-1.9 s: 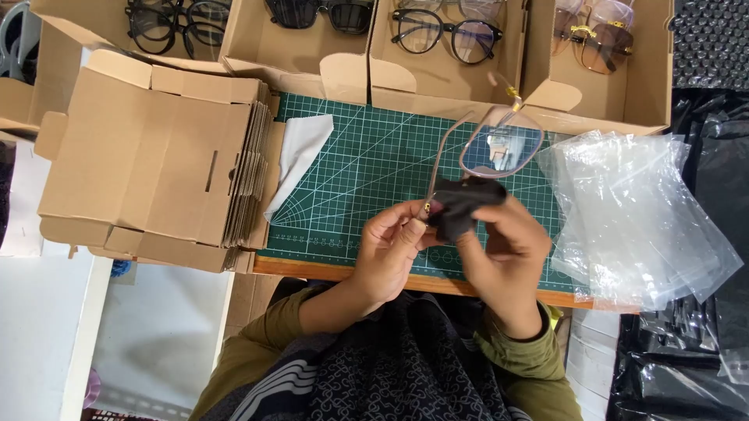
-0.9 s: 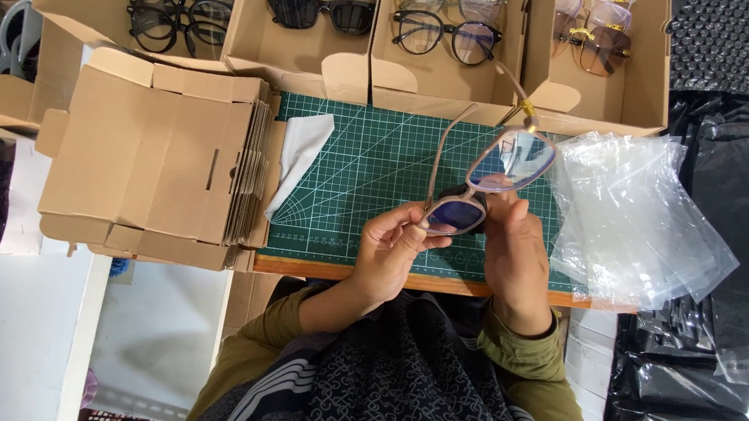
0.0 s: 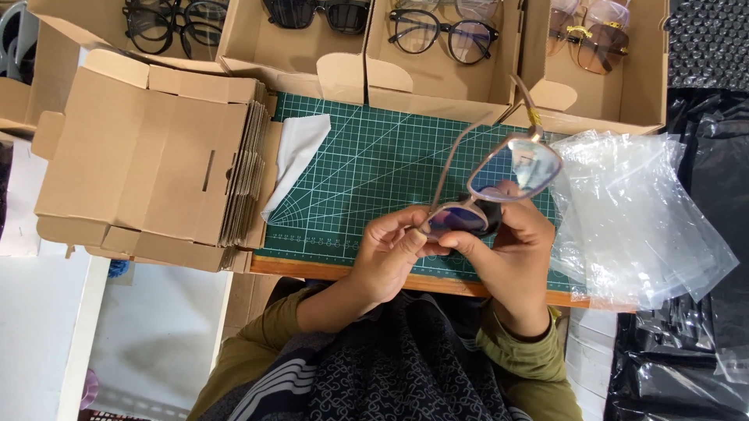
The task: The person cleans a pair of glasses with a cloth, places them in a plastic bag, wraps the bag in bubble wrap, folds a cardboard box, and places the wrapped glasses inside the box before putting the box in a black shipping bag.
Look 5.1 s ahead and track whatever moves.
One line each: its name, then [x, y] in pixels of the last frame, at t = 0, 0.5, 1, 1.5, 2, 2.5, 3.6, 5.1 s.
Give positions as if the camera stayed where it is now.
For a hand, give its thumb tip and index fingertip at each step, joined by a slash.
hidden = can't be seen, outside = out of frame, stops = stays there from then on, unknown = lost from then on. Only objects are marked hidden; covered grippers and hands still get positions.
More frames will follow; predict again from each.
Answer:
pink-framed glasses with gold hinges: [474, 195] [474, 197] [465, 188] [475, 192] [485, 196] [489, 203] [452, 197] [468, 205]
black cleaning cloth: [482, 215] [474, 232] [469, 210] [481, 209] [477, 222] [477, 229] [460, 225] [470, 231]
left hand: [423, 232]/[429, 231] [422, 231]/[431, 228] [419, 227]/[428, 222] [436, 235]/[441, 235] [439, 237]/[446, 233] [446, 261]/[438, 238] [451, 258]/[437, 235] [452, 252]/[452, 244]
right hand: [434, 235]/[453, 218] [521, 216]/[462, 219] [443, 231]/[458, 215] [457, 214]/[469, 212] [428, 235]/[451, 222] [435, 231]/[459, 237] [430, 236]/[444, 212] [432, 251]/[447, 236]

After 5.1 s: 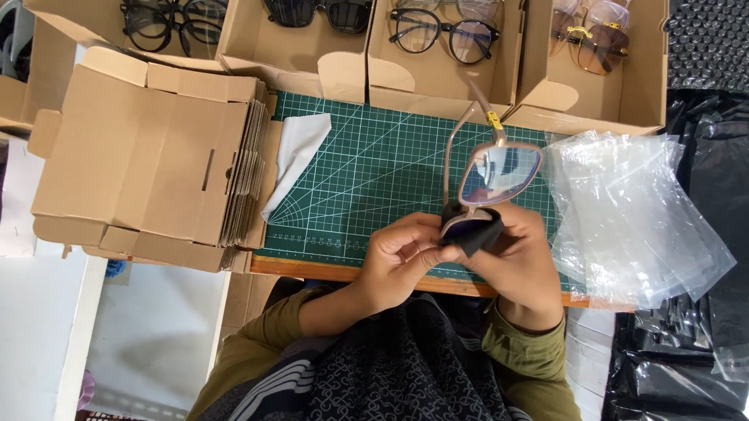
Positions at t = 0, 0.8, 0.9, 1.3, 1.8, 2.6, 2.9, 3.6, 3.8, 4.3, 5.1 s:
pink-framed glasses with gold hinges: [473, 205] [488, 201] [485, 198] [491, 200] [490, 211] [515, 228] [521, 230] [512, 217] stops
black cleaning cloth: [475, 232] [487, 230] [494, 223] [505, 225] [486, 238] [483, 243] [487, 242] [496, 235] [489, 237] [495, 237] [485, 244]
left hand: [457, 252]/[456, 244] [454, 247]/[459, 244] [453, 248]/[457, 243] [450, 247]/[454, 242] [455, 251]/[458, 246] [439, 246]/[444, 234] [443, 249]/[450, 228] [449, 256]/[451, 240] [449, 256]/[448, 241] [447, 258]/[448, 242] [441, 256]/[442, 241]
right hand: [437, 251]/[452, 236] [429, 242]/[455, 236] [446, 232]/[466, 228] [454, 225]/[480, 230] [449, 234]/[472, 231] [434, 249]/[460, 253] [447, 255]/[476, 250] [444, 247]/[468, 236] [432, 246]/[458, 242] [443, 254]/[469, 242] [439, 252]/[467, 241]

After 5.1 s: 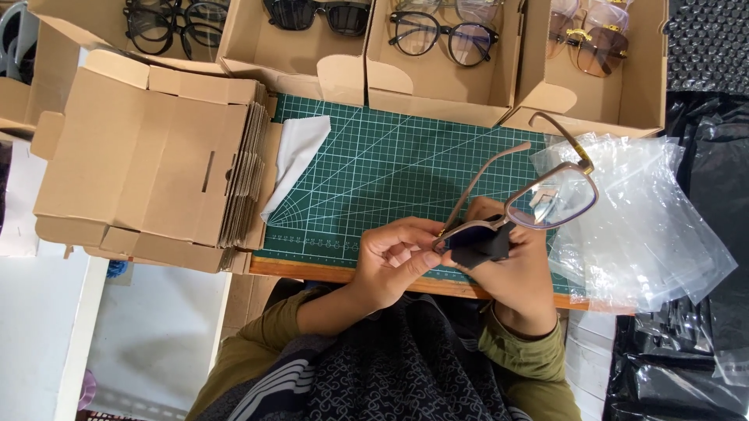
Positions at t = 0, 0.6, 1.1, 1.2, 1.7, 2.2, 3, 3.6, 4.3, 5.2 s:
pink-framed glasses with gold hinges: [507, 218] [497, 211] [489, 212] [488, 209] [487, 200] [475, 206] [440, 178] [461, 126] [433, 143] [454, 137]
black cleaning cloth: [482, 243] [491, 240] [528, 227] [533, 225] [522, 228] [489, 223] [442, 218] [445, 210] stops
left hand: [439, 256]/[440, 241] [442, 253]/[444, 241] [439, 255]/[441, 244] [438, 253]/[440, 243] [435, 249]/[434, 237] [415, 244]/[416, 231] [393, 229]/[410, 238] [455, 199]/[454, 187] [386, 151]/[360, 117] [356, 157]/[363, 148]
right hand: [437, 251]/[465, 241] [422, 248]/[455, 243] [512, 214]/[511, 234] [535, 206]/[514, 226] [494, 210]/[487, 231] [465, 212]/[467, 219] [421, 233]/[448, 207] [474, 189]/[484, 146] [484, 205]/[481, 196] [557, 162]/[554, 153]

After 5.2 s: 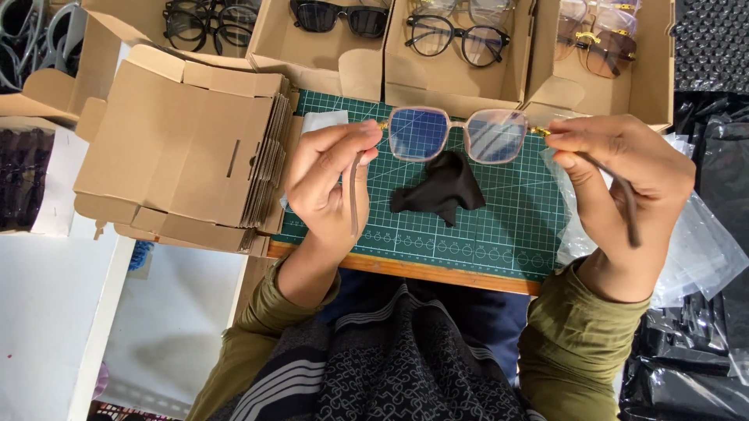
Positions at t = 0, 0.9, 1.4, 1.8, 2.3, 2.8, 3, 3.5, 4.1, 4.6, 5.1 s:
pink-framed glasses with gold hinges: [458, 124] [463, 184] [463, 195] [469, 175] [471, 103] [468, 114] [487, 123] [474, 123] [436, 266] [451, 219] [471, 198]
left hand: [368, 142]/[374, 132] [363, 130]/[374, 98] [374, 147]/[371, 93] [391, 159]/[384, 118] [385, 152]/[396, 163] [416, 187]/[415, 181] [453, 204]/[458, 197] [461, 201]/[461, 193] [401, 155]/[419, 110] [389, 152]/[396, 110] [383, 148]/[396, 119]
right hand: [555, 150]/[552, 142] [534, 139]/[535, 131] [549, 135]/[563, 121] [571, 128]/[609, 101] [571, 144]/[580, 134] [479, 185]/[496, 176] [448, 230]/[464, 204] [476, 211]/[475, 207] [604, 245]/[585, 245] [557, 145]/[559, 145] [557, 144]/[561, 135]

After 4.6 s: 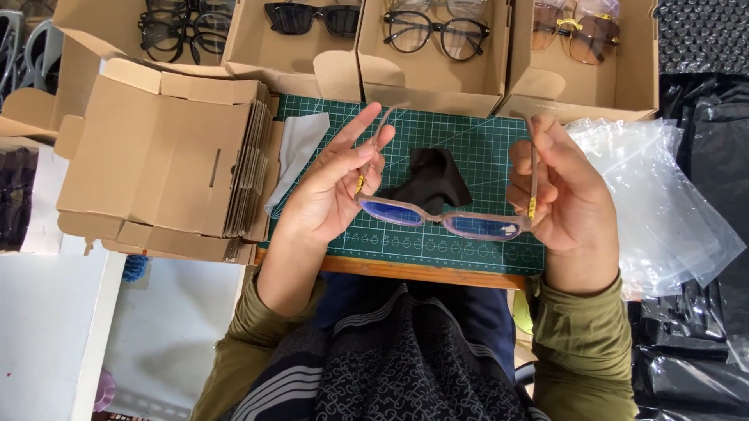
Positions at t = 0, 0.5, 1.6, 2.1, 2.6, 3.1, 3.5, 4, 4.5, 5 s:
pink-framed glasses with gold hinges: [435, 218] [456, 195] [439, 142] [445, 153] [431, 175] [449, 188] [499, 222] [638, 286] [674, 311] [677, 313]
clear plastic zip bag: hidden hidden hidden hidden hidden hidden hidden [643, 208] [629, 194] [653, 182]
left hand: [369, 153]/[376, 109] [363, 149]/[376, 118] [365, 166]/[366, 172] [376, 175]/[374, 182] [378, 160]/[371, 144] [394, 169]/[403, 152] [451, 211]/[494, 224] [600, 186]/[604, 148] [610, 145]/[575, 164] [627, 141]/[658, 125]
right hand: [538, 137]/[539, 136] [539, 136]/[543, 126] [551, 167]/[546, 157] [516, 180]/[519, 172] [434, 182]/[434, 174] [474, 176]/[445, 166] [483, 230]/[483, 212] [638, 290]/[657, 285] [674, 310]/[697, 313] [657, 325]/[703, 309]

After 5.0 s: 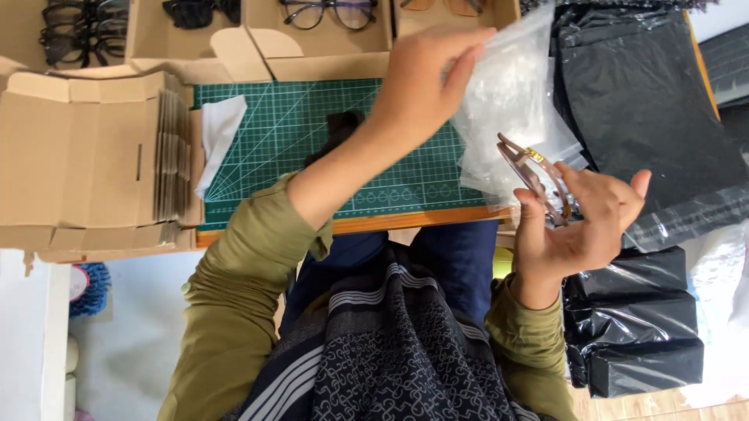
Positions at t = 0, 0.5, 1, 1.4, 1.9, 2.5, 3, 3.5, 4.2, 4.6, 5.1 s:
pink-framed glasses with gold hinges: [538, 179] [431, 55] [427, 60] [411, 78] [405, 93] [406, 101] [395, 105] [387, 105] [333, 157] [364, 142] [422, 135]
clear plastic zip bag: [509, 82] [363, 135] [331, 157] [329, 155] [326, 149] [334, 147] [343, 152] [340, 145] [344, 143] [369, 122] [422, 121]
left hand: [480, 51]/[499, 32] [342, 85]/[353, 73] [356, 109]/[349, 85] [354, 108]/[345, 81] [360, 106]/[354, 78] [361, 106]/[354, 82] [371, 127]/[370, 92] [365, 112]/[359, 75] [362, 100]/[352, 72] [383, 127]/[379, 89] [434, 137]/[426, 75]
right hand: [524, 191]/[558, 172] [419, 70]/[444, 36] [420, 70]/[430, 41] [402, 89]/[412, 62] [396, 98]/[403, 80] [398, 113]/[403, 92] [393, 128]/[394, 84] [415, 64]/[427, 49] [364, 122]/[361, 106] [405, 67]/[418, 53] [425, 152]/[444, 109]

